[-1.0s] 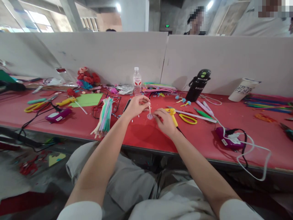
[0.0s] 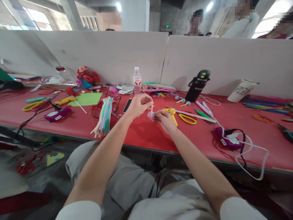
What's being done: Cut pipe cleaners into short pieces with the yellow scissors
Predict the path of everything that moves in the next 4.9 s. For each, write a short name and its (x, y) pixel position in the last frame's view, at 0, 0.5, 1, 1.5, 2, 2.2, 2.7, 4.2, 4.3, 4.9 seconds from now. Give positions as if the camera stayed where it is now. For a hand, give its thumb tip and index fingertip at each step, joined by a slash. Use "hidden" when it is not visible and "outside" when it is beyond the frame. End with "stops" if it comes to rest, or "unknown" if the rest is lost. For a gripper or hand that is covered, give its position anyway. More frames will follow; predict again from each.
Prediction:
purple pipe cleaner lollipop: (151, 114) (151, 113) (150, 109) (148, 109) (151, 114) (151, 114) (152, 114) (145, 110) stops
left hand: (154, 103)/(153, 102) (154, 103)/(152, 102) (149, 98)/(148, 97) (149, 98)/(148, 97) (154, 104)/(154, 103) (155, 104)/(154, 103) (154, 104)/(153, 103) (148, 100)/(147, 99) (148, 100)/(147, 99) (148, 103)/(149, 101)
right hand: (155, 112)/(156, 115) (155, 113)/(157, 115) (158, 111)/(157, 116) (155, 115)/(154, 111) (153, 114)/(153, 114) (153, 115)/(152, 115) (155, 114)/(153, 114) (168, 123)/(172, 131) (174, 126)/(179, 131) (164, 115)/(163, 117)

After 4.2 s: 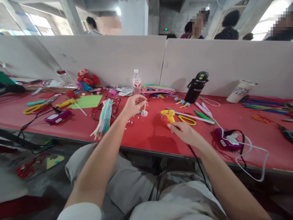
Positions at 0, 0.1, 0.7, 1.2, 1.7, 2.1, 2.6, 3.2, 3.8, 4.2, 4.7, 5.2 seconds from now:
purple pipe cleaner lollipop: (145, 112) (145, 112) (145, 113) (147, 115) (147, 115) (147, 114) (145, 111) (138, 108) (137, 107) (137, 108) (139, 114) (142, 118)
left hand: (147, 102)/(146, 100) (147, 102)/(147, 100) (147, 105)/(148, 103) (147, 104)/(148, 103) (147, 104)/(148, 103) (147, 104)/(148, 103) (144, 102)/(145, 100) (136, 97)/(136, 95) (135, 96)/(135, 94) (135, 97)/(136, 95) (141, 105)/(142, 103) (145, 110)/(147, 110)
right hand: (168, 124)/(172, 132) (173, 127)/(179, 133) (163, 116)/(163, 119) (161, 120)/(164, 125) (162, 120)/(166, 125) (161, 120)/(166, 125) (162, 120)/(164, 124) (170, 122)/(178, 124) (134, 123)/(134, 122) (133, 122)/(133, 123) (145, 112)/(145, 114) (147, 111)/(148, 113)

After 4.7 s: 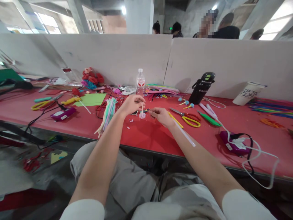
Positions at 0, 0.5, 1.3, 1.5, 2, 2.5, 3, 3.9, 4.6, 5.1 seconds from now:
purple pipe cleaner lollipop: (142, 114) (145, 118) (149, 121) (150, 120) (145, 111) (146, 112) stops
left hand: (145, 104)/(146, 103) (149, 110)/(151, 110) (154, 110)/(153, 109) (154, 110)/(153, 108) (145, 100)/(144, 98) (147, 102)/(147, 100) (147, 102)/(146, 100) (148, 102)/(147, 100) stops
right hand: (149, 112)/(149, 114) (151, 111)/(152, 113) (154, 109)/(154, 111) (154, 109)/(154, 110) (153, 111)/(151, 112) (151, 113)/(149, 113) (150, 115)/(146, 115) (150, 112)/(153, 115) stops

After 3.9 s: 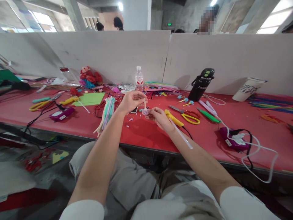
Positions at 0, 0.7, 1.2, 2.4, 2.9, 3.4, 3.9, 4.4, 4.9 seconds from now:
yellow hot glue gun: (173, 117) (173, 117) (173, 117) (173, 117) (187, 118) (184, 110) (171, 114) (168, 116) (167, 116)
left hand: (147, 100)/(146, 98) (147, 100)/(147, 99) (148, 101)/(148, 99) (144, 101)/(144, 98) (146, 102)/(147, 101) (146, 100)/(147, 97) (149, 102)/(149, 100) (150, 104)/(151, 102) (151, 104)/(151, 102)
right hand: (149, 110)/(152, 113) (147, 111)/(152, 113) (147, 111)/(153, 113) (167, 158)/(174, 160) (183, 121)/(194, 127) (182, 117)/(182, 118) (166, 116)/(167, 123) (163, 118)/(165, 126) (162, 118)/(165, 127)

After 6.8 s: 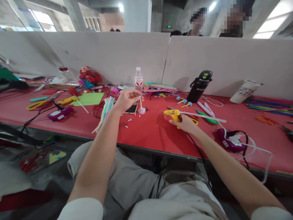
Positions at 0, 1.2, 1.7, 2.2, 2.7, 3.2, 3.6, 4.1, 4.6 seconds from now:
purple pipe cleaner lollipop: (142, 109) (138, 108) (146, 119) (149, 120) (148, 124) (149, 119) stops
left hand: (142, 98)/(141, 96) (139, 96)/(139, 95) (151, 109)/(152, 108) (154, 112)/(155, 110) (155, 114)/(155, 113) (154, 109)/(153, 107) (151, 105)/(150, 101) (152, 105)/(152, 103) (153, 106)/(152, 104)
right hand: (171, 121)/(177, 120) (136, 127)/(135, 128) (155, 112)/(153, 112) (156, 112)/(155, 113) (155, 114)/(156, 116) (157, 112)/(156, 114) (155, 116)/(154, 117) (154, 118)/(153, 119) (153, 120)/(150, 120)

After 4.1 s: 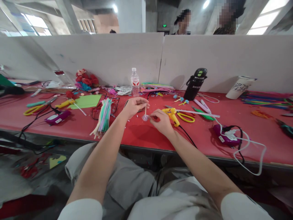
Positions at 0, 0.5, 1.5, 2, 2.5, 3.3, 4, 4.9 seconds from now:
left hand: (148, 105)/(147, 103) (149, 106)/(148, 104) (151, 107)/(152, 105) stops
right hand: (150, 117)/(149, 118) (150, 119)/(147, 120) (151, 118)/(153, 118) (150, 119)/(154, 119) (152, 117)/(154, 118) (151, 117)/(154, 118) (152, 116)/(152, 117) (149, 118)/(156, 119)

